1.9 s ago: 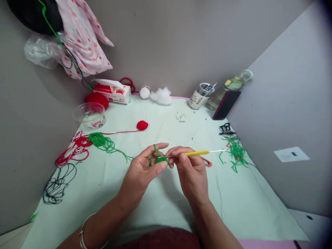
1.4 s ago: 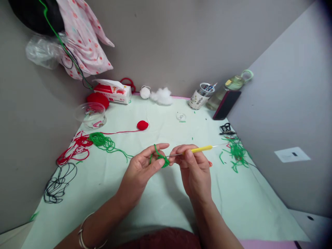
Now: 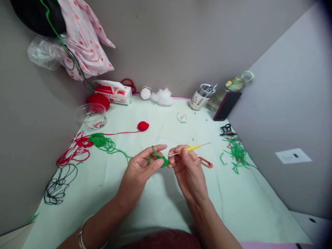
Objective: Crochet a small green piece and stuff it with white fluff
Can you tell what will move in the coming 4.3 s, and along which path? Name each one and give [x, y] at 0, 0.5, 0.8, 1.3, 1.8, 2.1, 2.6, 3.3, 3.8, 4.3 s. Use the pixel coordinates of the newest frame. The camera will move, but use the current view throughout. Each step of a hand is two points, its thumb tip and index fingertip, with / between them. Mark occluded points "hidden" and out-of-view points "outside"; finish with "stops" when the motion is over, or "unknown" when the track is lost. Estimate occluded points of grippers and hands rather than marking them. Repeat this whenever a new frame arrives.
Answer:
yellow-handled crochet hook: [192, 149] [195, 151] [191, 152] [199, 157] [196, 152] [191, 156] [193, 150] [189, 188] [195, 164] [195, 151]
small green crochet piece: [163, 162] [161, 162] [161, 163] [161, 161] [159, 163] [163, 163] [163, 161] [162, 162] [163, 164] [160, 170]
left hand: [166, 157]/[167, 147] [163, 156]/[164, 148] [166, 158]/[163, 146] [163, 156]/[164, 144] [162, 156]/[164, 143] [165, 157]/[164, 145] [163, 159]/[164, 147] [165, 163]/[160, 145] [166, 161]/[166, 146] [164, 165]/[170, 149]
right hand: [183, 147]/[176, 152] [182, 150]/[174, 155] [177, 151]/[170, 156] [180, 155]/[173, 156] [182, 151]/[176, 154] [176, 154]/[169, 156] [181, 149]/[176, 153] [171, 168]/[161, 166] [174, 158]/[167, 160] [183, 152]/[177, 159]

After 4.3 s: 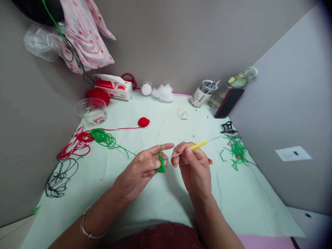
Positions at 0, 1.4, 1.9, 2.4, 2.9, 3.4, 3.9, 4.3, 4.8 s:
yellow-handled crochet hook: [197, 146] [181, 193] [190, 172] [196, 152] [198, 147] [185, 190] [211, 150] [212, 153] [203, 147]
small green crochet piece: [161, 165] [165, 158] [165, 160] [167, 162] [162, 158] [166, 155] [169, 157] [169, 155] [165, 150]
left hand: [165, 160]/[172, 144] [167, 157]/[165, 140] [167, 155]/[166, 140] [169, 159]/[170, 145] [166, 158]/[168, 145] [166, 152]/[166, 137] [174, 156]/[174, 140] [175, 154]/[172, 132] [171, 151]/[173, 136]
right hand: [185, 147]/[179, 154] [170, 164]/[162, 160] [171, 157]/[164, 154] [178, 150]/[171, 152] [184, 147]/[176, 153] [175, 161]/[164, 157] [191, 148]/[181, 150] [192, 147]/[180, 149] [184, 144]/[175, 145]

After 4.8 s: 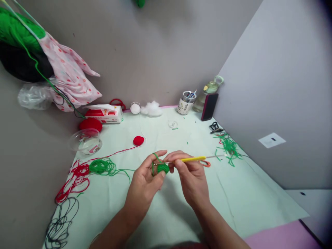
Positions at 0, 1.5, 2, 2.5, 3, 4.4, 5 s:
yellow-handled crochet hook: [192, 159] [191, 155] [173, 195] [184, 178] [184, 159] [188, 158] [183, 192]
small green crochet piece: [162, 168] [163, 167] [160, 166] [157, 167] [161, 171] [155, 169] [159, 175]
left hand: [167, 168]/[166, 152] [164, 164]/[161, 150] [163, 166]/[156, 151] [161, 164]/[156, 150] [161, 167]/[162, 154] [157, 168]/[156, 154] [161, 167]/[159, 153]
right hand: [176, 159]/[169, 162] [177, 156]/[170, 159] [165, 173]/[156, 169] [165, 167]/[157, 166] [169, 159]/[163, 162] [172, 159]/[164, 164] [167, 172]/[158, 170]

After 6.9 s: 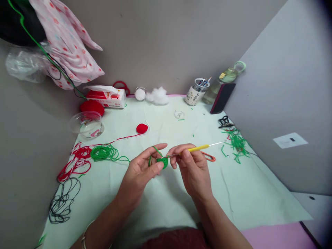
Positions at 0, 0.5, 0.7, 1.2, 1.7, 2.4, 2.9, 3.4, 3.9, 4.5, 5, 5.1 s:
yellow-handled crochet hook: [197, 149] [201, 166] [179, 198] [192, 172] [193, 155] [199, 162] [196, 173] [179, 195] [203, 157] [194, 146] [193, 157] [193, 158]
small green crochet piece: [163, 163] [158, 160] [162, 162] [163, 162] [166, 166] [158, 162] [157, 162] [156, 159] [157, 163] [160, 167] [166, 169] [165, 169]
left hand: [165, 160]/[166, 146] [162, 161]/[161, 147] [165, 161]/[162, 142] [164, 158]/[162, 142] [167, 163]/[168, 147] [161, 163]/[163, 151] [160, 163]/[163, 154] [159, 161]/[162, 151] [159, 159]/[163, 142] [162, 166]/[170, 147] [165, 164]/[163, 144] [165, 164]/[162, 142]
right hand: [183, 149]/[176, 154] [176, 162]/[165, 162] [167, 169]/[159, 166] [169, 161]/[161, 159] [175, 154]/[168, 156] [177, 161]/[168, 163] [172, 165]/[164, 167] [165, 168]/[155, 165] [183, 156]/[175, 158] [184, 147]/[178, 156] [176, 157]/[167, 158] [175, 158]/[166, 160]

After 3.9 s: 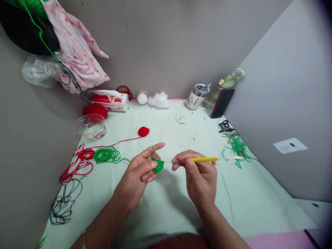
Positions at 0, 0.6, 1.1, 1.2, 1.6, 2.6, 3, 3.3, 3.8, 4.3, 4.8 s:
yellow-handled crochet hook: [203, 160] [195, 149] [194, 159] [194, 160] [193, 158] [206, 173] [183, 189] [197, 158] [196, 156] [184, 204] [198, 159]
small green crochet piece: [159, 165] [162, 169] [167, 171] [167, 171] [166, 171] [162, 168] [164, 169] [165, 170] [161, 169] [158, 165] [165, 171]
left hand: [161, 161]/[165, 145] [164, 168]/[171, 150] [166, 166]/[164, 146] [166, 166]/[163, 145] [166, 167]/[162, 144] [165, 164]/[165, 148] [165, 163]/[164, 148] [165, 163]/[167, 150] [164, 167]/[164, 152] [163, 166]/[163, 154] [165, 164]/[165, 148]
right hand: [184, 159]/[176, 160] [185, 150]/[179, 158] [178, 160]/[169, 160] [176, 161]/[168, 162] [179, 159]/[172, 160] [181, 167]/[171, 166] [171, 166]/[162, 165] [181, 158]/[174, 160] [182, 157]/[174, 162] [168, 175]/[156, 173] [183, 159]/[174, 162]

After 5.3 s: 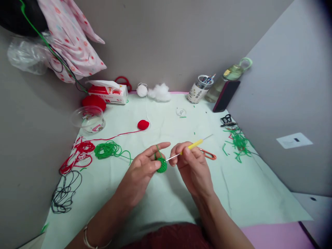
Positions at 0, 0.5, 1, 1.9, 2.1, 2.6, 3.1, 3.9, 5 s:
yellow-handled crochet hook: [192, 146] [196, 147] [180, 196] [191, 155] [193, 149] [200, 155] [198, 173] [192, 157] [197, 154]
left hand: [163, 159]/[168, 145] [164, 160]/[163, 143] [166, 162]/[163, 143] [164, 158]/[165, 145] [164, 160]/[164, 145] [163, 161]/[163, 146] [165, 159]/[165, 145] [164, 159]/[165, 146] [161, 160]/[162, 148]
right hand: [182, 147]/[176, 155] [182, 148]/[174, 154] [168, 167]/[158, 164] [176, 152]/[169, 154] [178, 150]/[172, 153] [182, 155]/[172, 158] [174, 164]/[166, 161] [176, 153]/[169, 155] [179, 154]/[170, 158]

